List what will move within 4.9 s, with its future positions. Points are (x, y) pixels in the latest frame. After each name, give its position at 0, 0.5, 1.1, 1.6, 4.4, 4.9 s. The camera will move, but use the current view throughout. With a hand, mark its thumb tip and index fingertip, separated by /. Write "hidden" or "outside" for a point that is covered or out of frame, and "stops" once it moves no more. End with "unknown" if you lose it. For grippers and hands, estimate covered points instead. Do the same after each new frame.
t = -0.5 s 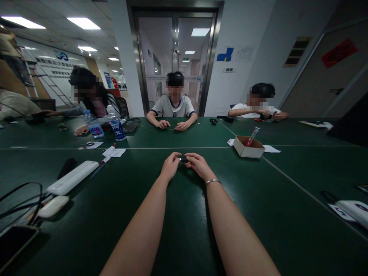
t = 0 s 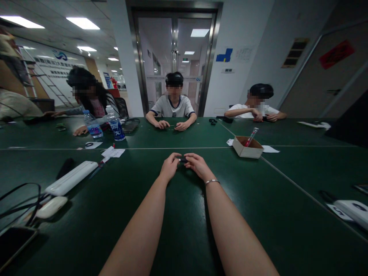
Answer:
right hand: (185, 158)/(185, 156) (184, 158)/(185, 156) (180, 165)/(181, 159) (180, 166)/(182, 163) unknown

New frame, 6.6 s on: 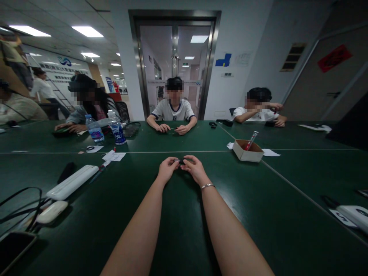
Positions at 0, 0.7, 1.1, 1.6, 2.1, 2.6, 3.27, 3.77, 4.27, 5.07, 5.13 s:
left hand: (178, 161)/(178, 160) (179, 160)/(178, 161) (179, 160)/(178, 164) (176, 158)/(176, 169) (174, 158)/(173, 170) (178, 162)/(178, 159) unknown

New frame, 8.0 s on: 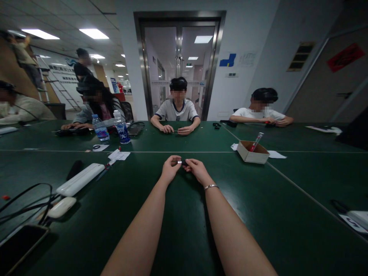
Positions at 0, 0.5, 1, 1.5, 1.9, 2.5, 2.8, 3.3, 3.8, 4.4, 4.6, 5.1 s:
left hand: (181, 163)/(180, 158) (180, 160)/(181, 159) (179, 160)/(178, 155) (179, 160)/(179, 157) (179, 161)/(180, 158) (180, 162)/(181, 160) (181, 162)/(182, 160) (180, 160)/(180, 163) (179, 158)/(179, 165) (175, 157)/(177, 167) (173, 156)/(177, 167) (181, 162)/(182, 160)
right hand: (184, 160)/(184, 162) (184, 161)/(184, 161) (185, 161)/(184, 161) (185, 161)/(185, 161) (184, 161)/(185, 161) (185, 160)/(185, 161) (185, 161)/(185, 161) (183, 166)/(184, 160) (183, 168)/(184, 161) (181, 169)/(182, 161) (180, 169)/(181, 162) (186, 159)/(186, 163)

